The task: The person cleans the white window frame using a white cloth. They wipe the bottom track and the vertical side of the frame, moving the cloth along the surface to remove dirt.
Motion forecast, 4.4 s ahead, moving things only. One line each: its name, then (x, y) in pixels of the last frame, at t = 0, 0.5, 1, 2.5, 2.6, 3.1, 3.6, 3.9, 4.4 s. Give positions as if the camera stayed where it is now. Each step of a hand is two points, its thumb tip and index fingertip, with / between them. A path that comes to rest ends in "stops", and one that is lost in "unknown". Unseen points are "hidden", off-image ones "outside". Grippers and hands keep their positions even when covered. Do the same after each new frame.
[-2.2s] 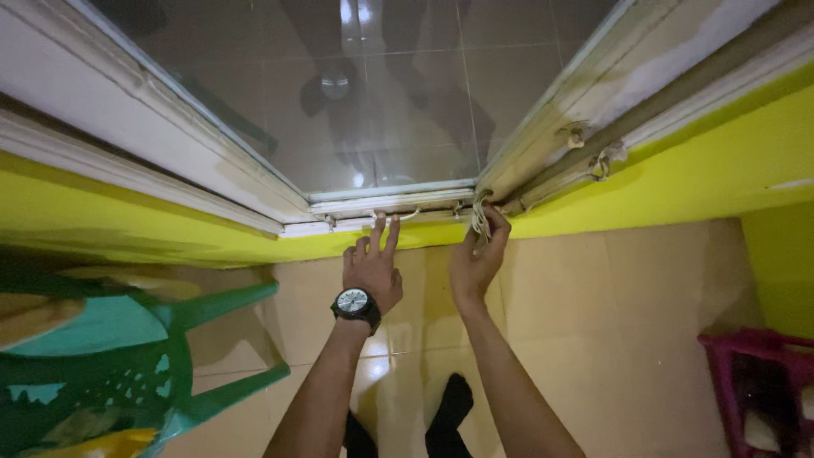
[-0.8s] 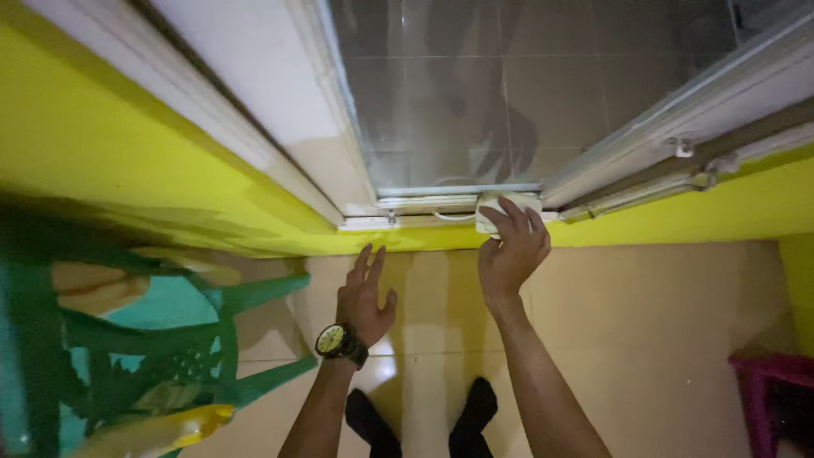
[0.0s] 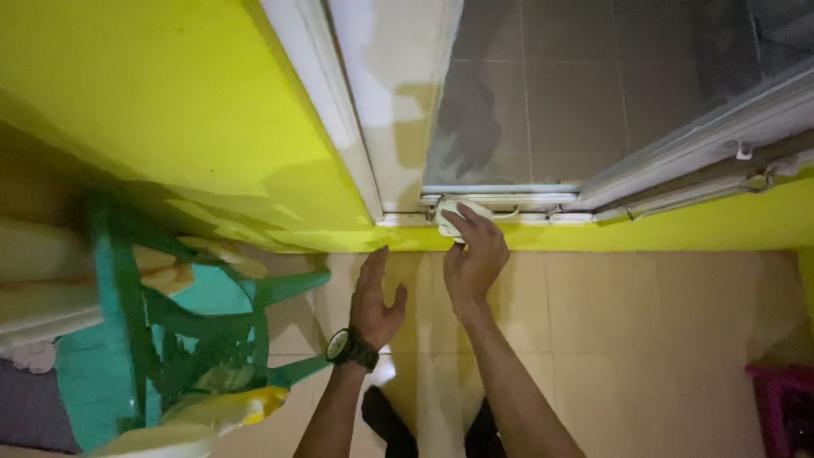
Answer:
folded white cloth: (458, 216) (425, 214) (413, 233) (365, 223) (375, 226) (388, 233) (387, 232) (392, 232) (403, 233)
left hand: (401, 286)/(383, 246) (385, 286)/(362, 250) (378, 289)/(353, 259) (353, 302)/(332, 278) (354, 305)/(333, 278) (356, 304)/(337, 281) (356, 305)/(336, 282) (358, 303)/(339, 279) (381, 254)/(387, 253)
right hand: (463, 242)/(448, 212) (426, 224)/(430, 201) (415, 240)/(427, 224) (375, 231)/(375, 208) (379, 236)/(384, 219) (391, 233)/(406, 223) (394, 234)/(405, 219) (397, 228)/(407, 218) (401, 236)/(420, 230)

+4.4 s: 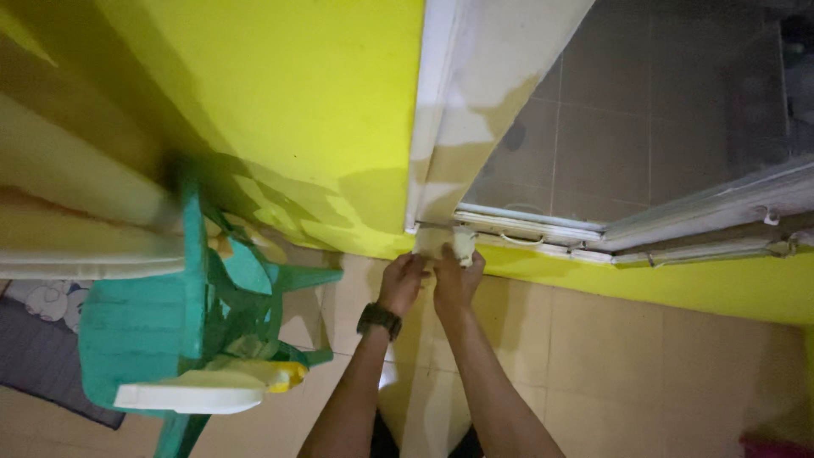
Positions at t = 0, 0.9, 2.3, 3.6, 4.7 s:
left hand: (421, 259)/(426, 260) (421, 244)/(429, 240) (420, 233)/(420, 252) (418, 240)/(424, 250) (424, 254)/(429, 239)
right hand: (445, 245)/(463, 242) (452, 238)/(466, 235) (446, 235)/(447, 237) (451, 241)/(446, 242) (470, 257)/(463, 248)

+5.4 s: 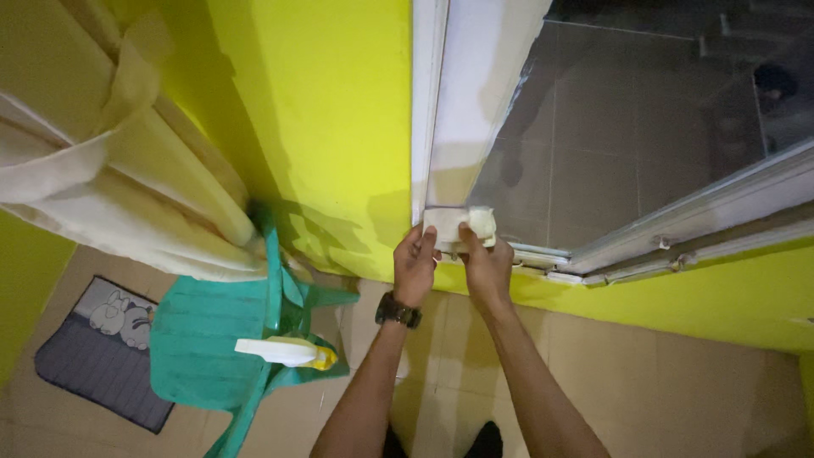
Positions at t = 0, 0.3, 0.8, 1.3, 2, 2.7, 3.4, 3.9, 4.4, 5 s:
folded white cloth: (459, 226) (456, 238) (456, 225) (453, 230) (456, 232) (468, 224) (487, 245) (487, 231) stops
left hand: (432, 232)/(439, 230) (434, 237)/(442, 242) (431, 228)/(439, 225) (428, 227)/(437, 232) (430, 228)/(438, 238) (436, 228)/(447, 235) (442, 277)/(440, 264) (446, 276)/(443, 261) (450, 286)/(444, 270) (447, 291)/(443, 276)
right hand: (465, 228)/(460, 229) (461, 236)/(457, 237) (463, 228)/(459, 230) (458, 227)/(454, 227) (461, 229)/(459, 232) (471, 224)/(469, 237) (487, 252)/(493, 236) (490, 239)/(490, 217) stops

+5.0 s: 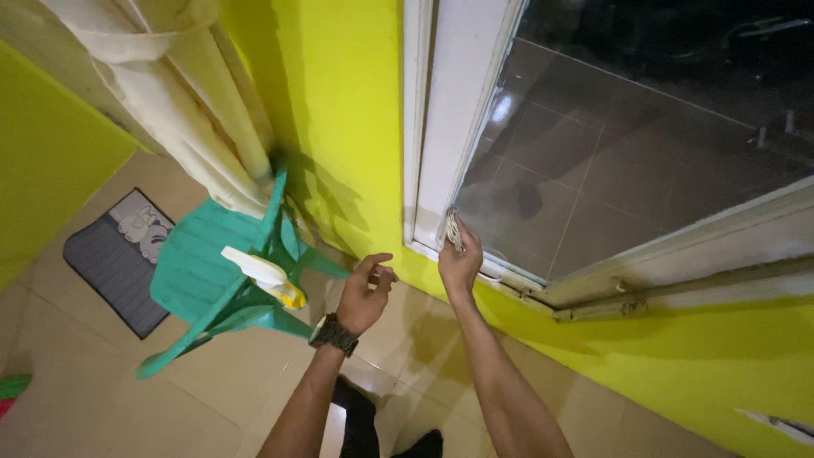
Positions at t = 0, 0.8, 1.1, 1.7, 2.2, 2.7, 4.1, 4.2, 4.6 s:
folded white cloth: (452, 230) (455, 218) (452, 210) (436, 194) (444, 198) (428, 237) (433, 231) (438, 227) (445, 215)
left hand: (389, 273)/(391, 258) (381, 275)/(386, 262) (378, 278)/(383, 263) (363, 285)/(370, 271) (357, 284)/(366, 269) (366, 275)/(373, 264) (410, 215)/(417, 229) (414, 213)/(421, 228) (416, 202)/(428, 214)
right hand: (450, 240)/(456, 216) (455, 235)/(462, 200) (449, 218)/(461, 189) (432, 204)/(442, 180) (434, 211)/(442, 191) (429, 233)/(434, 234) (436, 227)/(452, 238) (440, 223)/(447, 223) (448, 212)/(458, 214)

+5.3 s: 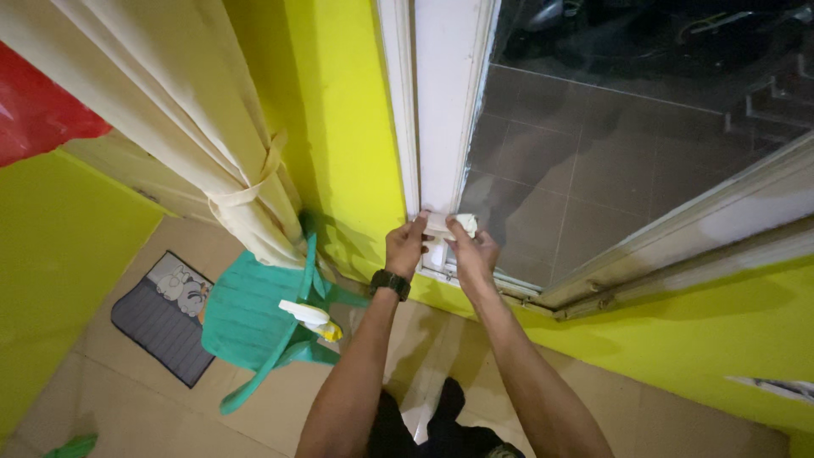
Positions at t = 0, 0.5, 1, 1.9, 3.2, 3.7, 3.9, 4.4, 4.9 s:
folded white cloth: (449, 225) (443, 233) (445, 221) (443, 227) (454, 227) (488, 223) (483, 223) (474, 215) (477, 205)
left hand: (424, 215)/(434, 227) (421, 226)/(427, 241) (418, 215)/(423, 233) (419, 220)/(422, 238) (426, 227)/(437, 234) (422, 228)/(410, 213) (418, 225)/(389, 196) (424, 224)/(386, 172) (425, 223)/(385, 170)
right hand: (451, 222)/(457, 222) (446, 234)/(457, 236) (448, 222)/(461, 220) (447, 227)/(459, 223) (457, 225)/(469, 221) (482, 226)/(487, 218) (475, 227)/(482, 212) (470, 223)/(476, 200) (470, 212)/(477, 190)

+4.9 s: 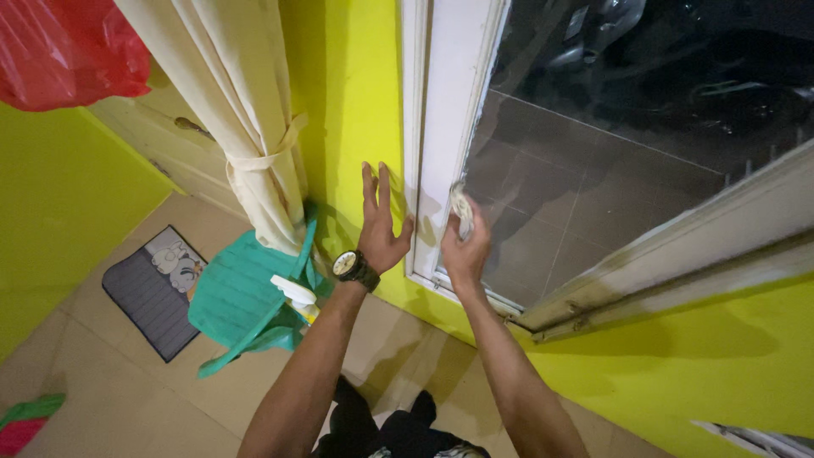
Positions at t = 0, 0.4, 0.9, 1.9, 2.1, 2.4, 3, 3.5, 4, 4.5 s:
folded white cloth: (460, 209) (468, 192) (472, 189) (464, 209) (471, 182) (461, 210) (462, 192) (459, 184) (458, 176) (456, 162)
left hand: (410, 218)/(378, 163) (411, 217)/(379, 164) (413, 218)/(384, 163) (413, 221)/(380, 167) (412, 220)/(380, 166) (410, 220)/(379, 165) (408, 202)/(372, 145) (397, 177)/(373, 108) (390, 174)/(377, 104) (385, 175)/(374, 108)
right hand: (453, 214)/(462, 195) (460, 198)/(471, 178) (464, 195)/(473, 176) (458, 210)/(465, 191) (462, 187)/(472, 169) (455, 214)/(461, 193) (458, 198)/(465, 176) (455, 192)/(461, 166) (451, 188)/(458, 158) (451, 174)/(458, 143)

